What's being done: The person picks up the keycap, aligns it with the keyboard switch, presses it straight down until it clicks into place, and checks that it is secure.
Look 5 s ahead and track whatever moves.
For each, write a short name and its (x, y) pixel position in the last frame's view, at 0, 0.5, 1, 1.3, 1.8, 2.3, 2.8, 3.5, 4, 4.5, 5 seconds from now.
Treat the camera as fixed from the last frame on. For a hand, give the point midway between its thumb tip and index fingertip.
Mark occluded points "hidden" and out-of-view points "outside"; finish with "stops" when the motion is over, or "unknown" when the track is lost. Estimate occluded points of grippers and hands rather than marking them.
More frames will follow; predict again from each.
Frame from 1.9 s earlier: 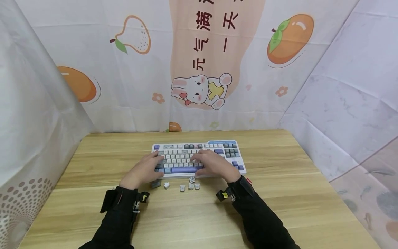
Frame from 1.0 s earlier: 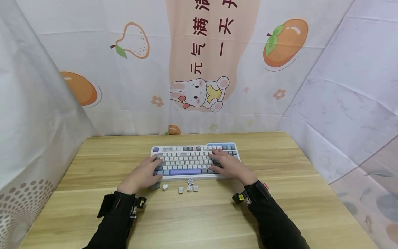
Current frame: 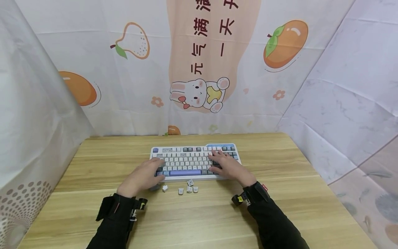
left hand: (168, 169) (174, 166) (197, 180) (202, 188) (205, 195) (202, 196) (200, 196) (207, 190) (201, 192) (197, 194) (200, 193)

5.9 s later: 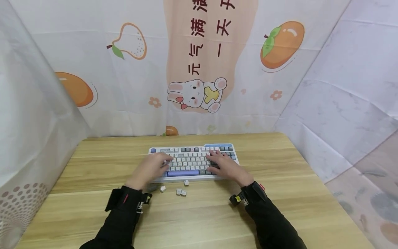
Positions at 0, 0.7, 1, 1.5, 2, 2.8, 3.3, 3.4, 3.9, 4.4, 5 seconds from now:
white keycap: (168, 163) (159, 162) (160, 162) hidden hidden hidden hidden hidden hidden hidden hidden
left hand: (174, 165) (165, 164) stops

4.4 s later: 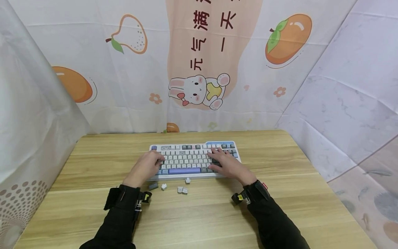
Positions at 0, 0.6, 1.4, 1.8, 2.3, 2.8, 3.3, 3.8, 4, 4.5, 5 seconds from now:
left hand: (165, 162) (166, 162) (166, 166) (165, 166) (165, 172) (166, 169) (167, 165) (181, 167) (188, 177) (187, 190) (183, 190)

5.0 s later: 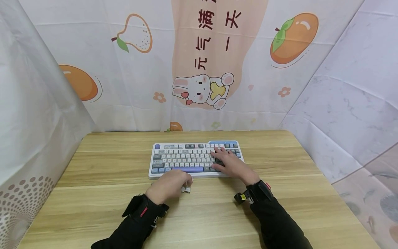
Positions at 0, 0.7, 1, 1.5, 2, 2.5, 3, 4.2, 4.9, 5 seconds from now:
white keycap: (183, 189) (184, 187) (184, 187) (184, 188) (183, 189) (183, 189) (183, 188) (182, 159) hidden hidden
left hand: (186, 189) (188, 192) (189, 189) (190, 189) (188, 191) (185, 194) (186, 192) (190, 163) (190, 151) (189, 152)

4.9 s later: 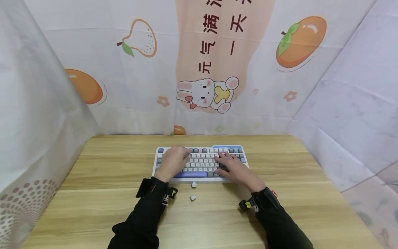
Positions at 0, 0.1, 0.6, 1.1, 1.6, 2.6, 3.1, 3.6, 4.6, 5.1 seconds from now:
left hand: (193, 156) (193, 156) (194, 156) (194, 156) (194, 155) (194, 160) (195, 162) (195, 161) (197, 176) (200, 181)

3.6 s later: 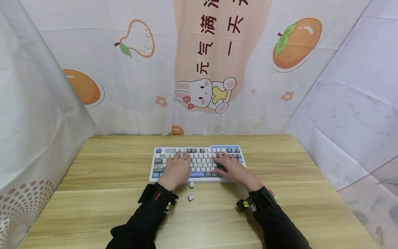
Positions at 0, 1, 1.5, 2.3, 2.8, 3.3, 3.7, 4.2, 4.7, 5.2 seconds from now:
left hand: (193, 161) (195, 176) (198, 181) (198, 187) (197, 188) (195, 192) (195, 189) (196, 188) unknown

